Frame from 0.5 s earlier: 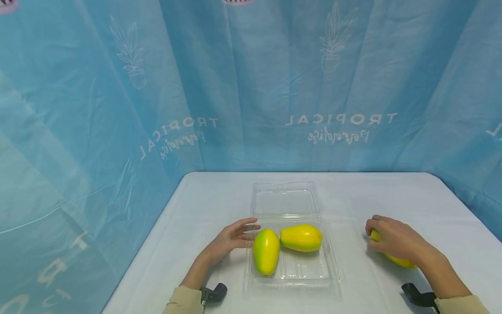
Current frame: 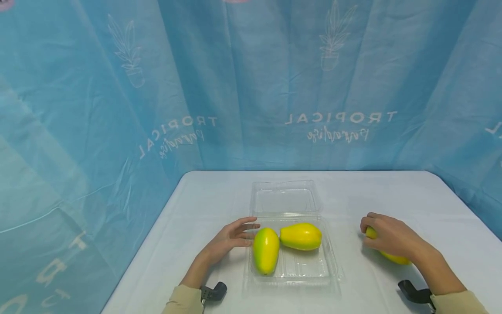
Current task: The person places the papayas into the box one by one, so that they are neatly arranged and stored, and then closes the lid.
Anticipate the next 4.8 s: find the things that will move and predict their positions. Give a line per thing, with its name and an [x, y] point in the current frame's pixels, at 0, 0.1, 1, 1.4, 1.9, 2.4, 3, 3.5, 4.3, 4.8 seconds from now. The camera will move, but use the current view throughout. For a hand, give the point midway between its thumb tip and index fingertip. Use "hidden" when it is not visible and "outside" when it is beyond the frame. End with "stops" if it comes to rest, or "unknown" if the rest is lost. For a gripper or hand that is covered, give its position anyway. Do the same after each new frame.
yellow-green papaya: [388, 246] [387, 246] [383, 245] [378, 246] [377, 244] [374, 243] [370, 241] [367, 238] [360, 238] [354, 237]
right hand: [356, 236] [355, 236] [350, 235] [347, 236] [345, 234] [344, 233] [340, 230] [337, 228] [332, 228] [325, 229]

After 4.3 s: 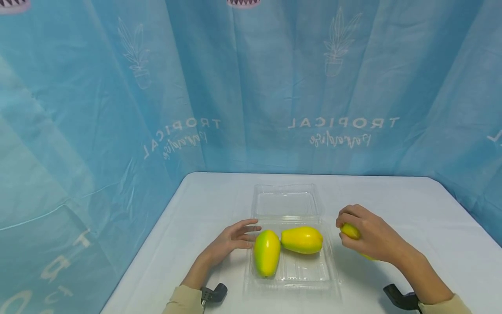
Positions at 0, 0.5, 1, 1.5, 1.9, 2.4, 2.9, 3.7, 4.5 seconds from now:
yellow-green papaya: [362, 242] [355, 241] [347, 245] [341, 245] [334, 245] [323, 249] [316, 254] [311, 263] [309, 265]
right hand: [333, 232] [327, 232] [317, 238] [312, 238] [305, 240] [296, 246] [288, 251] [282, 262] [280, 263]

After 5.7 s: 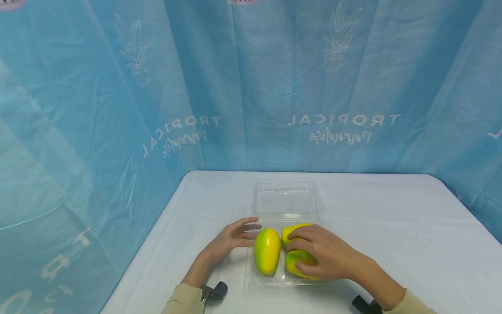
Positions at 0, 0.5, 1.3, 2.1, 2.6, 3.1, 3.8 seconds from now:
left hand: [250, 228] [250, 228] [249, 224] [242, 217] [240, 211] [245, 209] [250, 212]
right hand: [285, 256] [287, 256] [301, 236] [317, 216] [319, 207] [318, 211] [319, 211]

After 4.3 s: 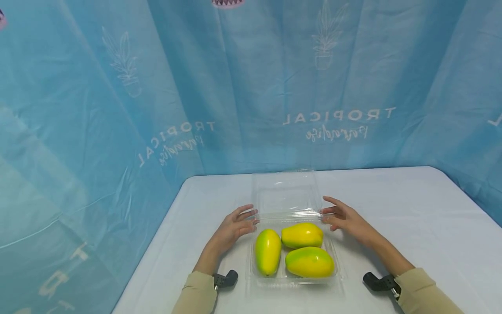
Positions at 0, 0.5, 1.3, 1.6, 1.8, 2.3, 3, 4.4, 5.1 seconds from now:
clear plastic box lid: [286, 193] [286, 185] [288, 192] [289, 211] [293, 227] [294, 239] [293, 249] stops
left hand: [247, 213] [247, 212] [248, 217] [248, 220] [247, 220] [245, 220] [245, 227] [247, 235] [248, 242]
right hand: [318, 207] [319, 206] [321, 214] [319, 216] [319, 217] [323, 215] [322, 223] [325, 232] [328, 240]

